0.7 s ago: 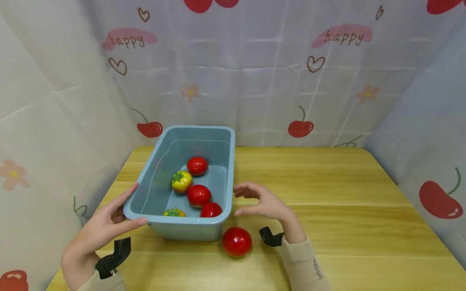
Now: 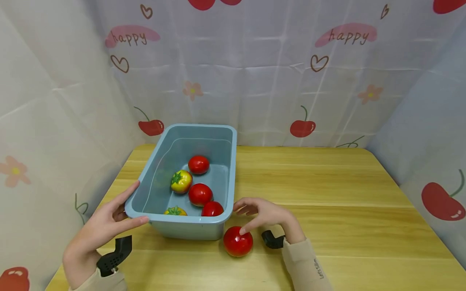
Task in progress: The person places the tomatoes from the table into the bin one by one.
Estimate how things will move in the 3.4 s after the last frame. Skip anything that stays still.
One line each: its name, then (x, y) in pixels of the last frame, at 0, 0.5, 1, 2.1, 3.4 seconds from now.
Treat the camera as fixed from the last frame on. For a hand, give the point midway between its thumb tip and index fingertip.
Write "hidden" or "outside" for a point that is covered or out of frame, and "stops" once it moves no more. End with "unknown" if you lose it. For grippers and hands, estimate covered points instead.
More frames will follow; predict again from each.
red tomato: (238, 241) (238, 240) (239, 237) (254, 200) (245, 173)
right hand: (237, 220) (239, 236) (240, 235) (258, 198) (251, 169)

